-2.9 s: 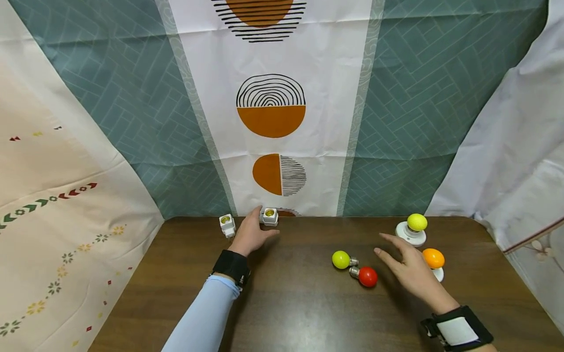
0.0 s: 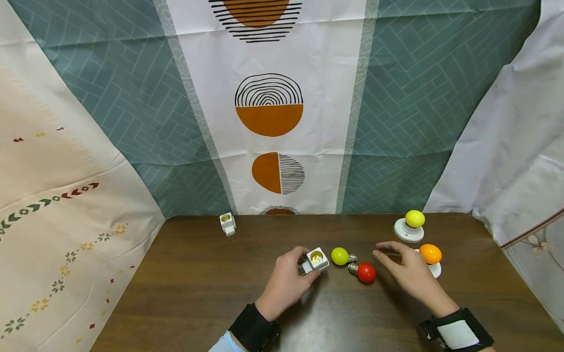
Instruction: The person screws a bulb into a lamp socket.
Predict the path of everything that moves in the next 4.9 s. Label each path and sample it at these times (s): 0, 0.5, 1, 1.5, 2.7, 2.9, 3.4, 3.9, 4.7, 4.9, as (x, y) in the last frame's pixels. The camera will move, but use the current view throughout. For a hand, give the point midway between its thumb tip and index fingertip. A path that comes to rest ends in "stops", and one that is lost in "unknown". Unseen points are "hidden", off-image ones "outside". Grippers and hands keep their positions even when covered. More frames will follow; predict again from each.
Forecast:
red light bulb: (365, 272) (365, 272) (365, 271) (369, 272) (372, 242) (361, 240) (342, 244) (333, 249) (329, 253) (328, 254)
right hand: (374, 250) (365, 258) (360, 268) (364, 271) (367, 243) (357, 241) (338, 246) (329, 252) (323, 255) (322, 256)

